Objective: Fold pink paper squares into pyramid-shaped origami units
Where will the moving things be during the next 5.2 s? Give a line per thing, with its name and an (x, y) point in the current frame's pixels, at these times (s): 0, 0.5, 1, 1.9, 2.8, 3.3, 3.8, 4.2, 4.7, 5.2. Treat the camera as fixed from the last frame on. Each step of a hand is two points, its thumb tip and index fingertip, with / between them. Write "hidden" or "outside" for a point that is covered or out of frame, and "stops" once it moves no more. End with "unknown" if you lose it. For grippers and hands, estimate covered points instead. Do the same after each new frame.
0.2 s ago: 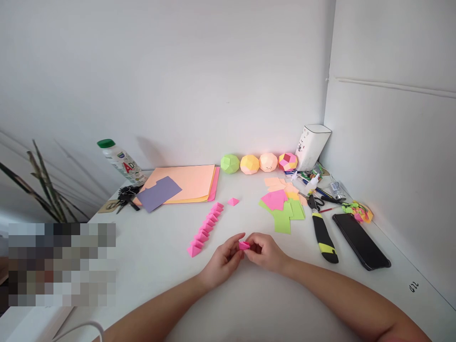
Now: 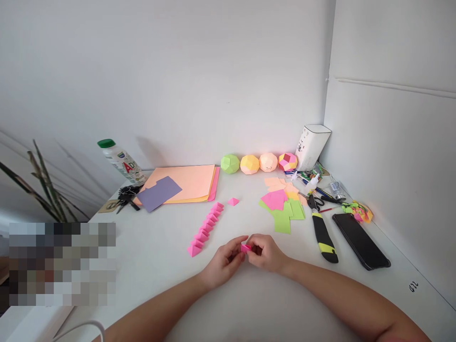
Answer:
pink folded origami unit: (245, 248) (244, 246) (244, 245) (244, 248) (243, 244) (215, 233) (233, 243) (247, 252) stops
left hand: (245, 253)/(249, 238) (245, 252)/(248, 240) (246, 250)/(247, 241) (242, 242)/(239, 251) (243, 247)/(245, 262) (244, 254)/(244, 265) (233, 249)/(235, 233) (245, 268)/(254, 271) (241, 255)/(243, 250) (240, 256)/(245, 246)
right hand: (248, 253)/(251, 255) (252, 253)/(251, 252) (247, 245)/(250, 254) (248, 252)/(246, 257) (246, 246)/(248, 243) (246, 250)/(248, 253) (246, 249)/(249, 252) (250, 242)/(249, 243) (248, 253)/(246, 253) (247, 250)/(251, 252)

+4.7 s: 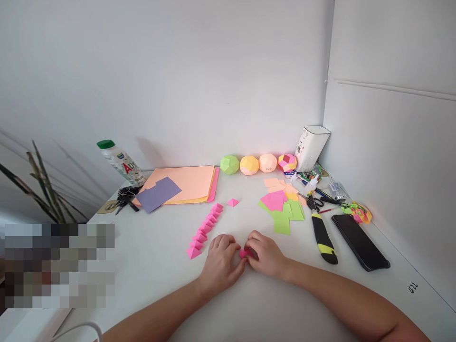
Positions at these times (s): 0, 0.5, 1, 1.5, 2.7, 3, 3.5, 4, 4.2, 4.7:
pink folded origami unit: (247, 253) (244, 251) (247, 251) (243, 248) (243, 246) (242, 244) (243, 244) (243, 247) stops
left hand: (241, 256)/(243, 251) (239, 257)/(245, 247) (242, 250)/(244, 255) (243, 250)/(243, 255) (240, 250)/(245, 238) stops
right hand: (247, 254)/(246, 254) (247, 251)/(250, 253) (247, 250)/(247, 243) (247, 253)/(253, 250) (246, 250)/(246, 253) (246, 247)/(249, 247) (245, 252)/(247, 253) (249, 256)/(253, 255) stops

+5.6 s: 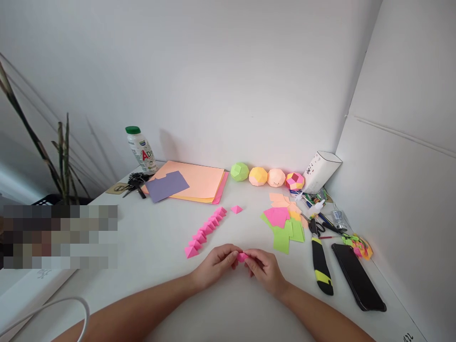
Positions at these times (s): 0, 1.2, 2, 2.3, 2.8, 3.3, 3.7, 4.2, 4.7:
pink folded origami unit: (243, 257) (240, 237) (233, 212) stops
pink paper square: (277, 217) (277, 217) (277, 217) (277, 217) (277, 217) (277, 217) (276, 215) (276, 215) (242, 255)
left hand: (239, 252)/(244, 260) (235, 246)/(241, 238) (249, 299)/(253, 257) unknown
right hand: (248, 259)/(242, 257) (247, 234)/(248, 239) (241, 212)/(238, 211) (241, 213)/(238, 210) (239, 217)/(241, 204) (239, 215)/(240, 209) (273, 224)/(276, 215) (279, 221)/(275, 223) (249, 240)/(252, 253)

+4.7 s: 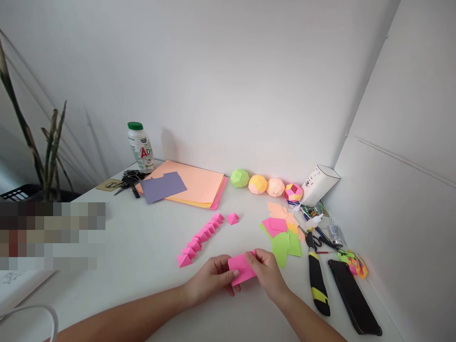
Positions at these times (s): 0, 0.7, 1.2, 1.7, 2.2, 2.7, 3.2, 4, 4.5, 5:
left hand: (242, 270)/(242, 272) (234, 254)/(241, 256) (238, 266)/(244, 277) (240, 269)/(241, 271) (240, 267)/(239, 267) (242, 269)/(239, 271) (242, 272)/(237, 279) (240, 267)/(238, 272) (239, 276)/(238, 280) (236, 264)/(235, 264)
right hand: (247, 251)/(249, 265) (246, 277)/(238, 279) (241, 271)/(242, 277) (240, 267)/(241, 272) (242, 265)/(242, 275) (242, 266)/(243, 275) (242, 268)/(244, 276) (238, 271)/(238, 277) (239, 283)/(242, 284) (246, 265)/(248, 264)

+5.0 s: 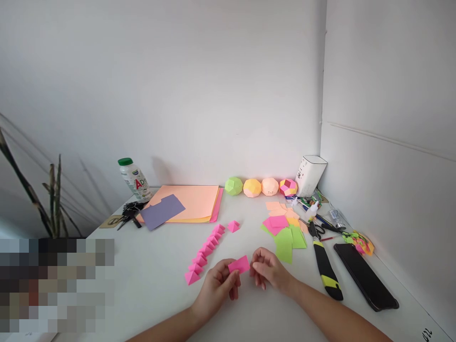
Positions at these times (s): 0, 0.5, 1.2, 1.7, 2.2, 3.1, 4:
pink paper square: (239, 266) (243, 269) (247, 269) (245, 274) (238, 276) (241, 270) (243, 266)
left hand: (240, 269)/(241, 269) (247, 276)/(239, 284) (240, 266)/(240, 269) (240, 264)/(236, 274) (233, 257)/(230, 269) (240, 264)/(241, 277) (241, 264)/(241, 278)
right hand: (252, 268)/(253, 266) (245, 275)/(248, 278) (247, 270)/(243, 272) (248, 278)/(241, 267) (248, 295)/(243, 281) (247, 287)/(240, 271) (246, 276)/(242, 278)

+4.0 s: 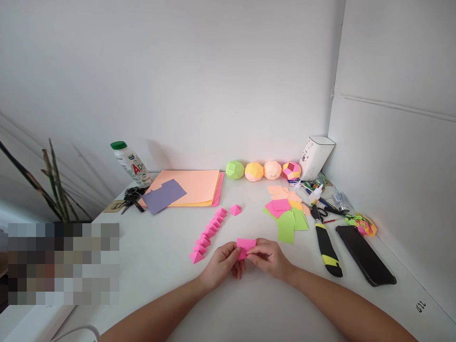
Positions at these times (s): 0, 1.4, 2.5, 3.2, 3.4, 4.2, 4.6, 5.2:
left hand: (244, 245)/(245, 258) (249, 252)/(247, 261) (247, 249)/(246, 255) (247, 252)/(244, 261) (248, 254)/(245, 263) (248, 255)/(241, 263) (244, 248)/(235, 249) (243, 246)/(244, 251)
right hand: (249, 256)/(246, 257) (249, 253)/(251, 259) (247, 252)/(249, 259) (249, 257)/(248, 259) (250, 260)/(253, 261) (251, 255)/(252, 259) (251, 254)/(252, 256) (256, 254)/(247, 246)

